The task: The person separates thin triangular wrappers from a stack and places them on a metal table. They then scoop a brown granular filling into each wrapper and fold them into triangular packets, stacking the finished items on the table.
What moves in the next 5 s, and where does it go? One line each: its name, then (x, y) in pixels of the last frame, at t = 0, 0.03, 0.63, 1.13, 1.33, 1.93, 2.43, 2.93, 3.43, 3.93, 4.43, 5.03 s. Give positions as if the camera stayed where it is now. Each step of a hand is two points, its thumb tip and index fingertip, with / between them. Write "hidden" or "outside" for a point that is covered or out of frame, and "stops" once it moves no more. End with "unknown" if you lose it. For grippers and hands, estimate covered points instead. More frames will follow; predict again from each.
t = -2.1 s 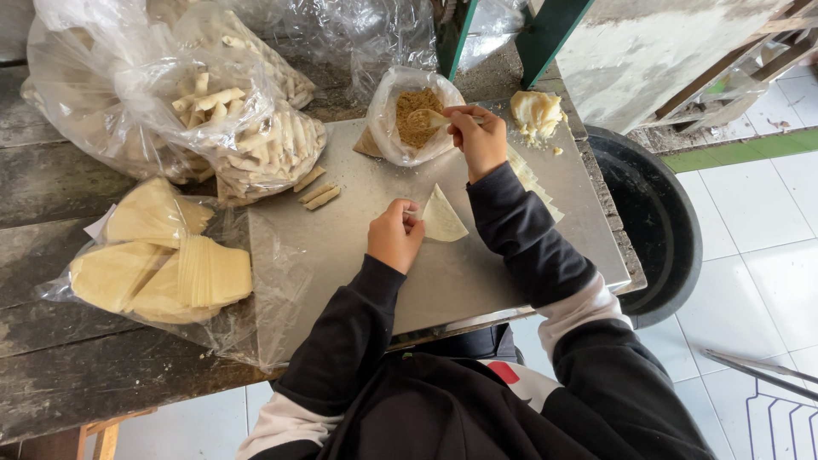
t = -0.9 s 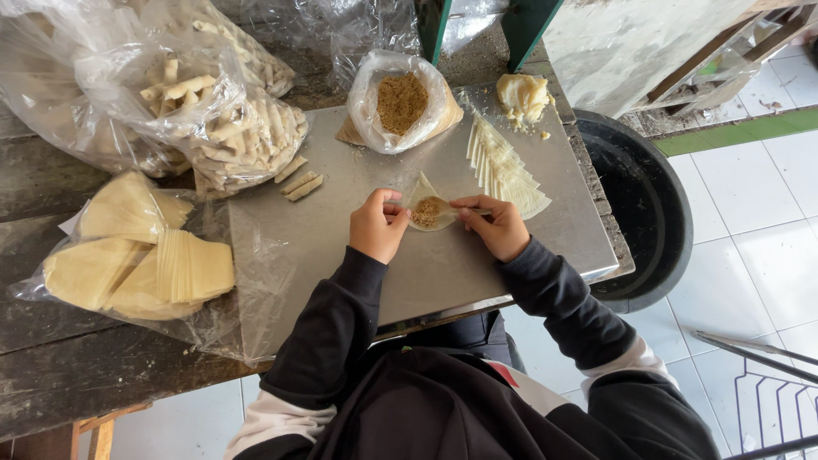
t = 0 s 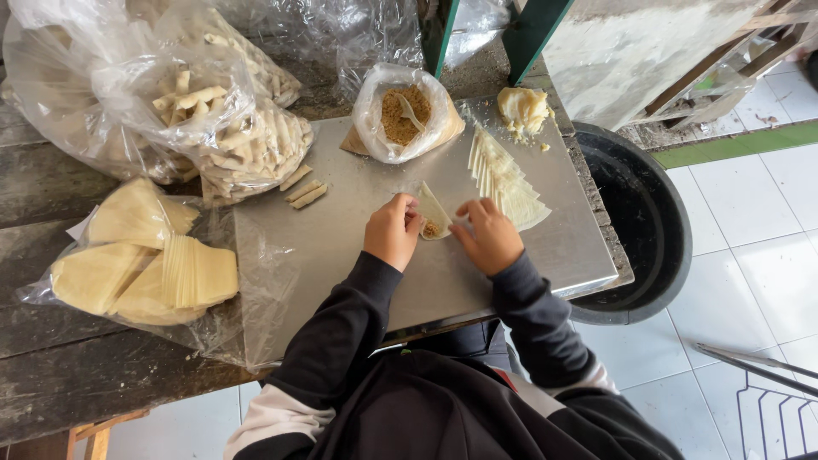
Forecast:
thin triangular pastry wrapper: (431, 217) (431, 216) (428, 211) (426, 215) (426, 210) (427, 209) (425, 209) (424, 205) (427, 212) (417, 188) (308, 181) (308, 181)
thin triangular pastry wrapper: hidden hidden hidden hidden hidden hidden hidden hidden hidden hidden (522, 209) (547, 144)
left hand: (420, 216)/(414, 205) (419, 215)/(414, 204) (419, 215)/(418, 205) (417, 234)/(419, 225) (420, 225)/(418, 221) (424, 221)/(418, 220) (423, 217)/(418, 215) (422, 205)/(418, 204) (423, 208)/(413, 200) (420, 186)/(411, 180) (402, 194)/(382, 175) (502, 234)/(503, 215)
right hand: (453, 225)/(461, 212) (452, 230)/(460, 218) (433, 228)/(430, 220) (426, 245)/(428, 225) (427, 230)/(429, 221) (429, 227)/(435, 219) (431, 220)/(437, 211) (431, 208)/(437, 202) (431, 207)/(438, 199) (479, 161)/(486, 158) (514, 238)/(517, 223) (560, 122)/(554, 120)

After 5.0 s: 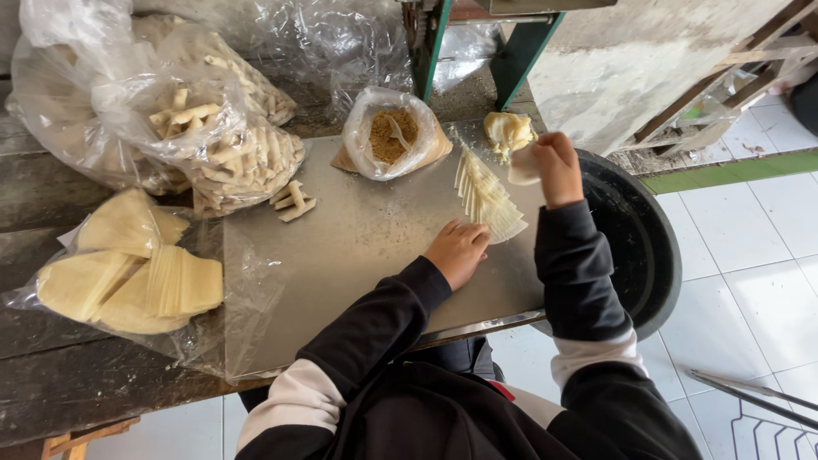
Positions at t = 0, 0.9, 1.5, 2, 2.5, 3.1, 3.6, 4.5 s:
small translucent plastic spoon: (399, 133) (389, 122) (423, 144) (436, 235) (436, 241) (389, 137) stops
thin triangular pastry wrapper: (524, 166) (419, 222) (417, 228) (419, 227) (418, 229) (421, 229) (416, 225) (415, 221)
left hand: (482, 252)/(483, 233) (400, 214)/(398, 206) (399, 225)/(395, 222) (397, 229)/(393, 221) (397, 228)/(393, 220) (406, 229)/(402, 217) (406, 231)/(402, 217) (407, 231)/(405, 228)
right hand: (536, 145)/(530, 143) (385, 117)/(387, 119) (443, 149)/(437, 148) (459, 246)/(451, 235) (477, 260)/(455, 246) (432, 182)/(440, 173) (421, 238)/(425, 234) (414, 234)/(416, 229)

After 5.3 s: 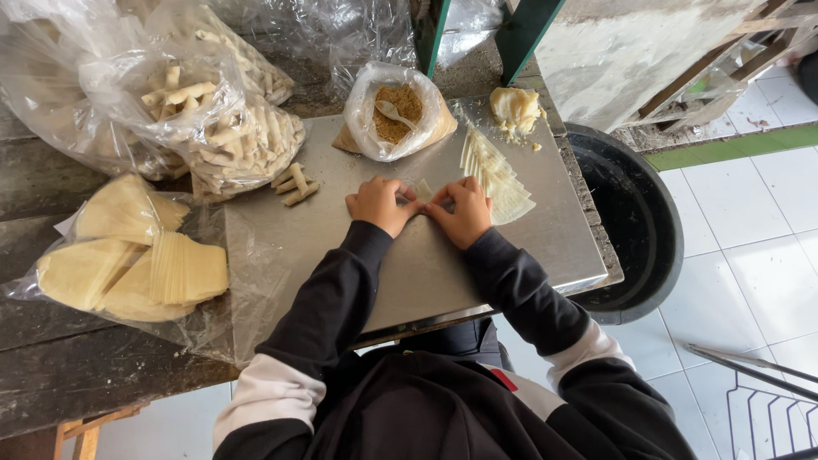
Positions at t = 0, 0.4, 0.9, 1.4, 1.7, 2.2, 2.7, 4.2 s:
small translucent plastic spoon: (395, 115) (395, 115) (395, 115) (395, 115) (395, 115) (395, 115) (395, 115) (422, 109)
thin triangular pastry wrapper: (422, 199) (424, 200) (424, 202) (420, 189) (420, 195) (355, 190) (286, 185) (286, 185)
thin triangular pastry wrapper: hidden hidden hidden hidden hidden (505, 199) (535, 163) (426, 208)
left hand: (421, 204)/(413, 203) (422, 202)/(416, 200) (421, 204)/(419, 202) (416, 167)/(401, 159) (429, 193)/(416, 188) (345, 182)/(319, 166) (505, 226)/(501, 198) (407, 216)/(399, 190)
right hand: (427, 208)/(438, 206) (431, 207)/(436, 202) (431, 207)/(436, 203) (421, 162)/(431, 155) (485, 157)/(488, 158) (492, 222)/(500, 211) (546, 141)/(540, 139) (447, 87)/(438, 92)

